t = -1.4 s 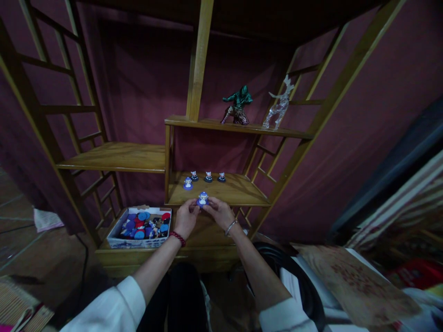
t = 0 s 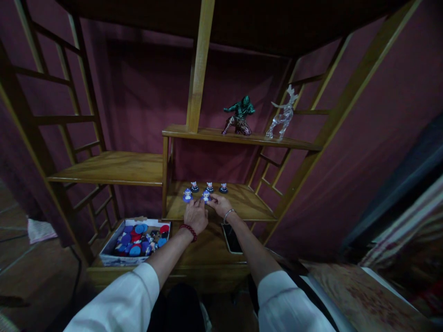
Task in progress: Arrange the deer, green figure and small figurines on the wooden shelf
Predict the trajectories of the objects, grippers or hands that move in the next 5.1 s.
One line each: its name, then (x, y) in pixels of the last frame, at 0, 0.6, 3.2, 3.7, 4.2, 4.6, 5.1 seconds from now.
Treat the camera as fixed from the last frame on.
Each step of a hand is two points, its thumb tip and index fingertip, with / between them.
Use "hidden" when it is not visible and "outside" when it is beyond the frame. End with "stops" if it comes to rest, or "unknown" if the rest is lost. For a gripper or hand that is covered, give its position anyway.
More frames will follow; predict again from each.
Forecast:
left hand: (207, 210)/(207, 202) (208, 208)/(207, 202) (202, 228)/(203, 214) (198, 234)/(202, 215) (201, 230)/(204, 216) (199, 222)/(204, 215) (203, 214)/(205, 207)

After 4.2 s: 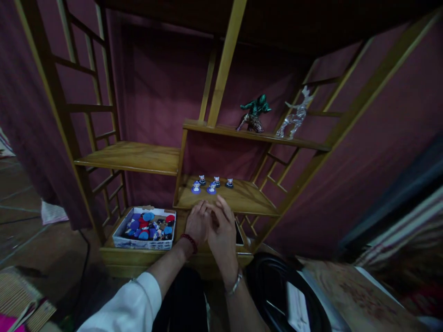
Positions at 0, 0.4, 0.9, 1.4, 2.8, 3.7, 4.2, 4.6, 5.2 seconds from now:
left hand: (210, 219)/(213, 207) (209, 212)/(213, 206) (212, 205)/(214, 199) (212, 202)/(215, 196) stops
right hand: (210, 215)/(207, 206) (217, 210)/(212, 205) (220, 201)/(216, 198) (219, 195)/(218, 188) stops

